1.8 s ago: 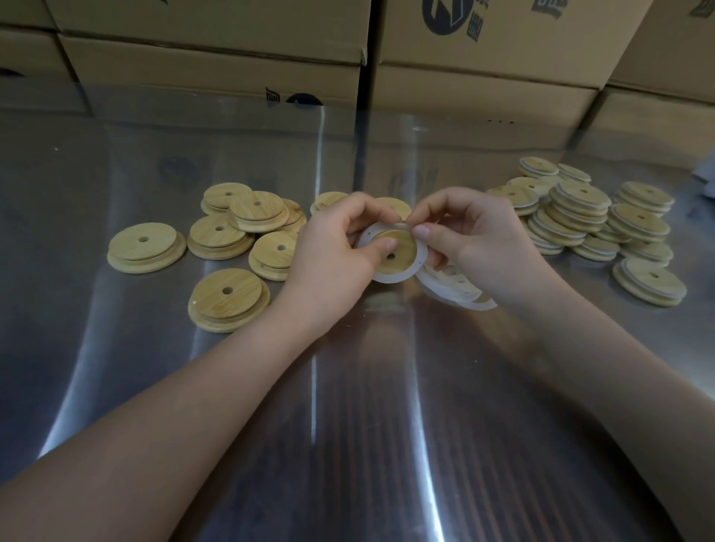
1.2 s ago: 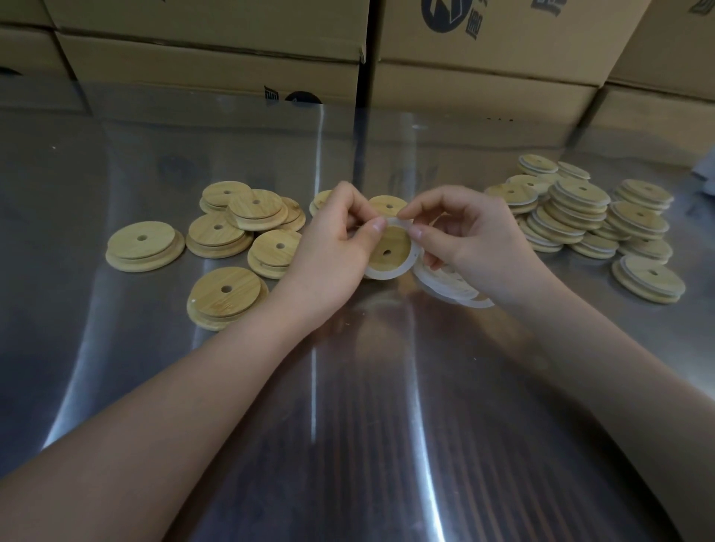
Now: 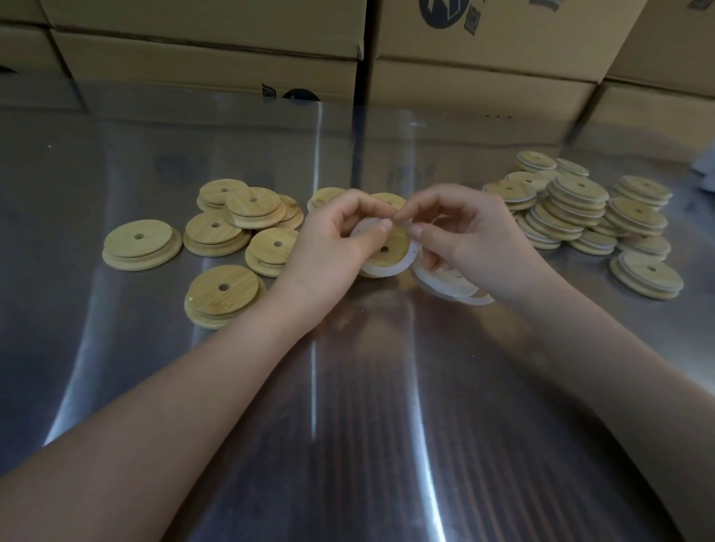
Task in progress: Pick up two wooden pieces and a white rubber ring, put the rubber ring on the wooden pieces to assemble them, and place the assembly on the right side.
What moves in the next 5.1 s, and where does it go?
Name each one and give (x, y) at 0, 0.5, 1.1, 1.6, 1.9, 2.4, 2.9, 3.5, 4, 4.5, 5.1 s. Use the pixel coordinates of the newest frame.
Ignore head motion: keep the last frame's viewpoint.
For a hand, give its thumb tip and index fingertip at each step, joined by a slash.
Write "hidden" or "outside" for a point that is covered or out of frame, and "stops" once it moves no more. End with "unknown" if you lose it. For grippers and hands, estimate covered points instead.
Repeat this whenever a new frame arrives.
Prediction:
round bamboo lid with hole: (384, 247) (382, 250) (375, 236) (374, 240) (374, 236) (373, 236) (375, 233) (374, 233) (376, 230) (378, 230) (381, 234)
white rubber ring: (385, 246) (384, 245) (378, 239) (382, 252) (381, 251) (378, 240) (381, 239) (381, 241) (380, 233) (382, 232) (387, 236)
left hand: (387, 227)/(396, 216) (389, 238)/(393, 215) (383, 231)/(384, 192) (395, 259)/(400, 221) (396, 245)/(397, 214) (390, 225)/(396, 199) (387, 230)/(394, 188) (390, 238)/(402, 205) (384, 221)/(393, 202) (381, 221)/(394, 201) (383, 229)/(396, 197)
right hand: (411, 229)/(400, 221) (407, 233)/(406, 214) (403, 231)/(403, 223) (404, 234)/(394, 234) (397, 237)/(395, 227) (402, 222)/(403, 227) (410, 223)/(408, 226) (403, 225)/(404, 223) (400, 224)/(409, 222) (411, 220)/(415, 223) (415, 226)/(419, 227)

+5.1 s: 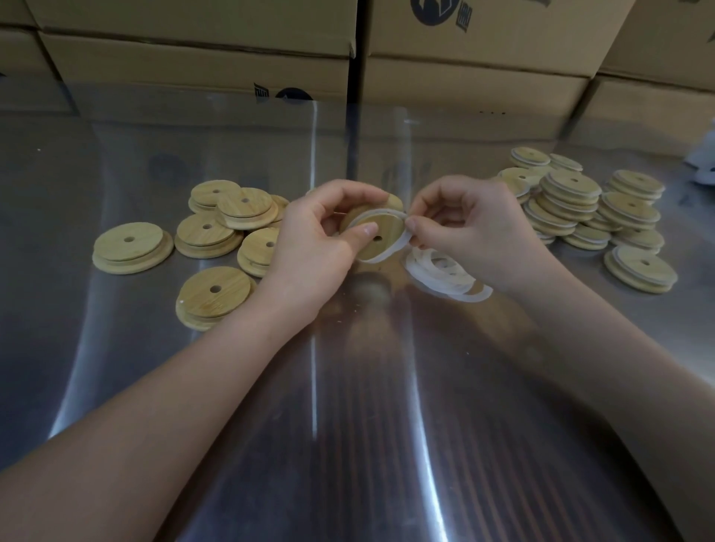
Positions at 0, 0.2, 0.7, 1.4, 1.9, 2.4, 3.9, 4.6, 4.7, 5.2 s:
round bamboo lid with hole: (373, 232) (367, 229) (363, 223) (360, 226) (367, 222) stops
white rubber ring: (379, 235) (374, 234) (367, 226) (364, 226) (373, 227) (370, 227) (373, 225) (373, 224) (371, 225) (368, 225)
left hand: (375, 228)/(387, 195) (382, 232)/(389, 192) (393, 229)/(389, 208) (376, 213)/(382, 191) (380, 217)/(390, 190) (377, 238)/(383, 210) (377, 206)/(384, 188) (394, 226)/(400, 196) (399, 234)/(401, 199) (380, 215)/(381, 196)
right hand: (407, 224)/(412, 225) (402, 228)/(403, 226) (396, 223)/(399, 224) (394, 217)/(403, 222) (403, 218)/(411, 220) (400, 223)/(403, 224) (401, 218)/(406, 219) (404, 223)/(401, 222) (404, 220)/(403, 220) (400, 224)/(400, 221)

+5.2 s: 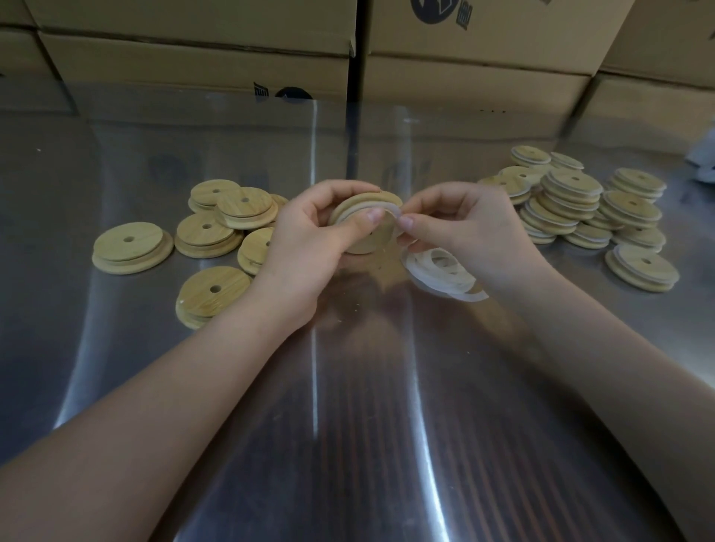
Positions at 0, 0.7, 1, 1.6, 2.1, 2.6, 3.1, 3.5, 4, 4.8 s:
round bamboo lid with hole: (365, 221) (366, 228) (366, 230) (368, 230) (371, 231) (367, 230) (366, 231) (363, 231) (366, 233) (491, 170)
white rubber ring: (368, 225) (367, 228) (368, 229) (369, 230) (373, 230) (368, 229) (367, 230) (365, 230) (366, 233) (490, 173)
left hand: (381, 215)/(381, 195) (374, 205)/(378, 191) (373, 206)/(377, 197) (367, 206)/(375, 203) (368, 207)/(374, 201) (365, 205)/(371, 198) (369, 205)/(381, 203) (356, 192)/(376, 201) (362, 201)/(378, 207) (380, 230)/(400, 239)
right hand: (400, 223)/(400, 220) (400, 223)/(403, 223) (398, 219)/(403, 220) (398, 223)/(397, 217) (399, 229)/(406, 214) (398, 227)/(408, 210) (397, 227)/(417, 211) (393, 219)/(397, 211) (388, 226)/(391, 217) (520, 159)/(533, 150)

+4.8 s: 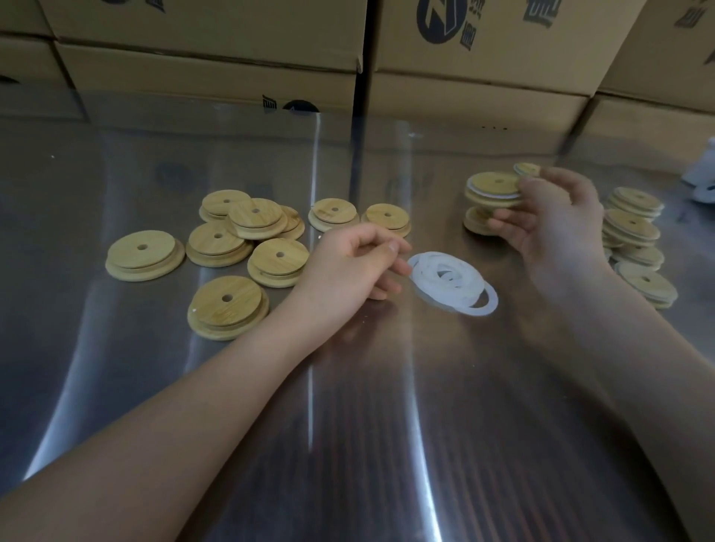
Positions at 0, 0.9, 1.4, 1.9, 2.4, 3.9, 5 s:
round bamboo lid with hole: (496, 188) (569, 183) (569, 181) (563, 180) stops
white rubber ring: (495, 191) (567, 185) stops
round bamboo lid with hole: (278, 262) (278, 262) (278, 262) (278, 262) hidden (379, 282) (384, 281)
white rubber ring: (442, 274) (442, 274) (442, 274) (442, 274) (440, 275) (436, 232) (422, 236)
left hand: (388, 243)/(408, 253) (389, 252)/(412, 254) (387, 253)/(414, 256) (375, 248)/(402, 251) (336, 255)/(330, 238) (393, 262)/(362, 259) (425, 291)/(381, 254)
right hand: (525, 178)/(536, 169) (577, 198)/(588, 183) (572, 205)/(592, 177) (469, 229)/(455, 226) (440, 257)/(432, 253) (449, 214)/(450, 213) (439, 216)/(445, 215)

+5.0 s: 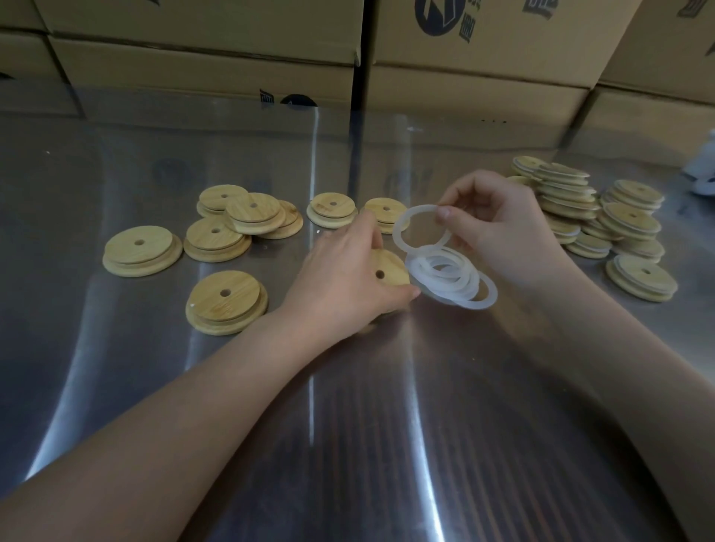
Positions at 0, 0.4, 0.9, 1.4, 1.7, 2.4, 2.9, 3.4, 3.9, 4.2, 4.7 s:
round bamboo lid with hole: (382, 274) (359, 252) (368, 231) (389, 246) (400, 247) (400, 241) (398, 241) (401, 243) (400, 244) (399, 244) (386, 233)
white rubber ring: (421, 229) (426, 221) (411, 242) (399, 248) (399, 242) (402, 239) (400, 240) (402, 242) (401, 244) (400, 245) (388, 228)
left hand: (425, 285)/(380, 247) (394, 242)/(355, 206) (361, 225)/(363, 214) (405, 241)/(394, 210) (398, 248)/(406, 205) (395, 231)/(406, 208) (387, 218)/(380, 218) (382, 224)/(380, 228) (382, 229)/(380, 226) (396, 238)/(410, 211) (377, 229)/(386, 199)
right hand: (438, 209)/(444, 208) (445, 200)/(448, 200) (429, 216)/(431, 217) (413, 224)/(420, 222) (415, 213)/(421, 213) (419, 215)/(424, 217) (415, 219)/(421, 218) (418, 216)/(422, 215) (420, 219)/(412, 214) (418, 216)/(410, 211) (418, 220)/(423, 203)

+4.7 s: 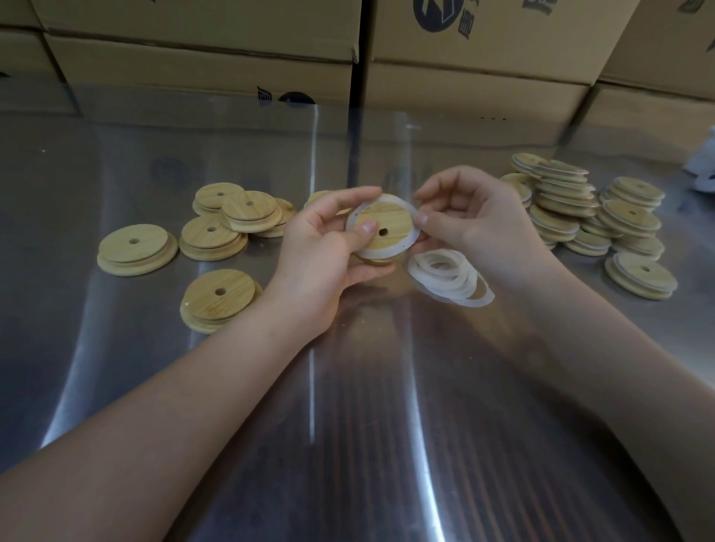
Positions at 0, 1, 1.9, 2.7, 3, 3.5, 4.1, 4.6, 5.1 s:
round bamboo lid with hole: (382, 231) (369, 215) (374, 222) (366, 228) (365, 225) (371, 227) (375, 232) (370, 238) (379, 238)
white rubber ring: (383, 226) (374, 219) (378, 228) (368, 232) (369, 228) (375, 233) (381, 236) (374, 241) (384, 238)
left hand: (374, 227)/(382, 197) (382, 218)/(379, 194) (395, 234)/(400, 205) (390, 243)/(385, 221) (389, 236)/(381, 216) (392, 227)/(377, 206) (394, 231)/(381, 210) (392, 226)/(384, 210) (393, 223)/(386, 208)
right hand: (415, 217)/(419, 201) (400, 224)/(411, 199) (409, 221)/(431, 184) (400, 232)/(407, 206) (402, 225)/(413, 202) (404, 222)/(424, 191) (412, 217)/(428, 188) (401, 229)/(404, 190) (412, 220)/(436, 176)

